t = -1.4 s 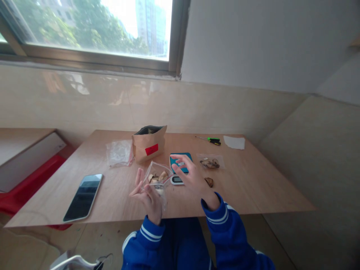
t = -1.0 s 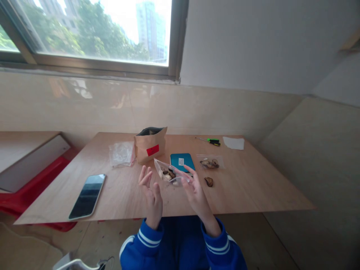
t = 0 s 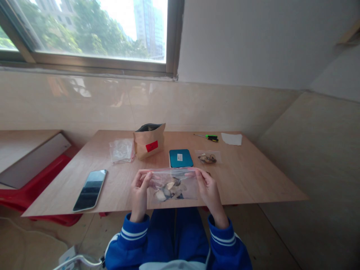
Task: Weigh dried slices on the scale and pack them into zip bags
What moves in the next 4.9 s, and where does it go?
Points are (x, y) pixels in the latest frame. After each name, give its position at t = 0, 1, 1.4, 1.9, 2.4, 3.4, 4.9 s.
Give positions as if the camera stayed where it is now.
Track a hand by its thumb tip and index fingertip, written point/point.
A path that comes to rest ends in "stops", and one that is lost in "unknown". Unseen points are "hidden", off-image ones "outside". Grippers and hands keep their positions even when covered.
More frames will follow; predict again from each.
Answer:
left hand: (151, 173)/(151, 175) (153, 173)/(152, 174) (153, 172)/(151, 172) (154, 172)/(156, 178) (150, 175)/(152, 177) (156, 176)/(155, 178) (169, 180)/(170, 181)
right hand: (196, 171)/(188, 170) (201, 170)/(197, 168) (199, 170)/(197, 171) (193, 170)/(192, 170) (197, 171)/(198, 174) (193, 173)/(191, 176) (180, 176)/(179, 180)

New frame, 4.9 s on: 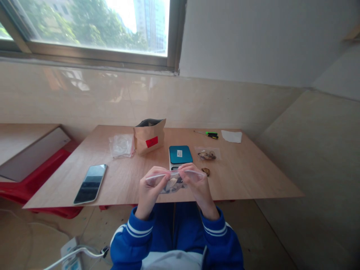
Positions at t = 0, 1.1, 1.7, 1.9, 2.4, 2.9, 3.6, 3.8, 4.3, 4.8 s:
clear zip bag of dried slices: (174, 182) (173, 178) (182, 174) (187, 172) (209, 151) (214, 156) stops
brown paper pouch with red label: (150, 137) (150, 137) (150, 137) (150, 137) (150, 137) (150, 137) (152, 135) (154, 138) (156, 149) (154, 150)
dark-edged dried slice: (206, 172) (206, 172) (206, 172) (206, 172) (206, 172) (206, 172) (195, 162) (192, 159) (182, 149) (182, 149)
left hand: (169, 175)/(170, 176) (169, 173)/(169, 172) (178, 172)/(176, 173) (180, 172)/(182, 173) (166, 166)/(170, 164) (152, 162)/(156, 160) (143, 124)/(140, 124) (148, 133)/(148, 133) (157, 161)/(157, 154) (153, 159)/(153, 153)
right hand: (180, 171)/(179, 175) (174, 170)/(173, 171) (182, 170)/(180, 172) (192, 165)/(187, 167) (216, 143)/(214, 147) (207, 164)/(208, 162) (180, 150)/(178, 148) (175, 141)/(168, 138) (159, 154)/(153, 152) (160, 158)/(157, 158)

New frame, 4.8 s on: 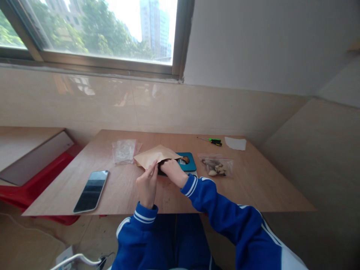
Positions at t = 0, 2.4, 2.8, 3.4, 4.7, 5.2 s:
brown paper pouch with red label: (157, 157) (157, 159) (162, 164) (157, 159) (159, 163) (160, 164)
left hand: (156, 167)/(156, 161) (158, 160)/(159, 155) (156, 174)/(153, 163) (151, 172)/(149, 172) (153, 175)/(151, 171) (153, 175)/(152, 169)

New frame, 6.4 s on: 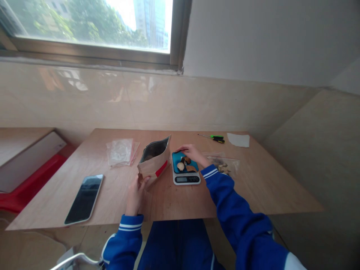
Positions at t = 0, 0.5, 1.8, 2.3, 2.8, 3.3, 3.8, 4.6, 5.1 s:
brown paper pouch with red label: (155, 160) (156, 161) (158, 164) (155, 140) stops
clear zip bag with red seal: (121, 152) (121, 152) (121, 152) (121, 152) (121, 152) (122, 151) (152, 176) (162, 183) (156, 182)
left hand: (149, 177)/(147, 177) (149, 177)/(147, 176) (151, 180)/(148, 176) (151, 154)/(146, 147) (132, 156)/(129, 148) (129, 159)/(128, 157) (161, 197)/(162, 185) (148, 190)/(148, 183) (152, 187)/(151, 181)
right hand: (182, 152)/(176, 152) (183, 144)/(172, 147) unknown

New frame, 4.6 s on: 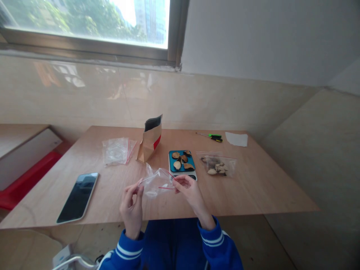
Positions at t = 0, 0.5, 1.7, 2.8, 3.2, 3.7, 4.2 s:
dark-edged dried slice: (184, 158) (184, 158) (184, 158) (188, 158) (185, 151) hidden hidden
handful of dried slices: (182, 166) (180, 165) hidden (158, 188) (160, 185) (161, 183) hidden
right hand: (173, 179)/(174, 179) (176, 167)/(181, 156) (167, 180)/(151, 166) (183, 160)/(184, 154) (183, 155)/(183, 150) (170, 159)/(166, 155) (174, 158)/(172, 153)

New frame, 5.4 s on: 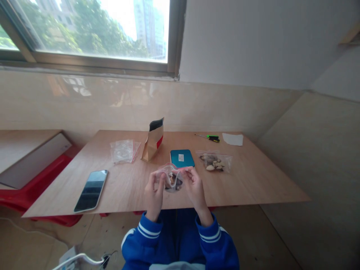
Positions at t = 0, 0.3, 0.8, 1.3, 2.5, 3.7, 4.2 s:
clear zip bag with red seal: (172, 179) (174, 183) (174, 183) (175, 188) (176, 189) (178, 185) (178, 184)
handful of dried slices: (172, 185) (173, 192) (175, 193) (177, 197) (179, 196) (180, 190) (178, 191)
round tan dried slice: (175, 175) (173, 183) (175, 183) (174, 186) (177, 186) hidden hidden
left hand: (160, 174)/(160, 174) (153, 175)/(156, 178) (151, 174)/(154, 176) (149, 177)/(152, 178) (150, 179)/(149, 179) (154, 182)/(153, 181) (154, 182)/(153, 180)
right hand: (183, 169)/(181, 171) (192, 167)/(190, 170) (197, 168)/(192, 168) (200, 170)/(198, 171) (199, 172)/(197, 174) (204, 171)/(201, 173) (202, 170)/(197, 170)

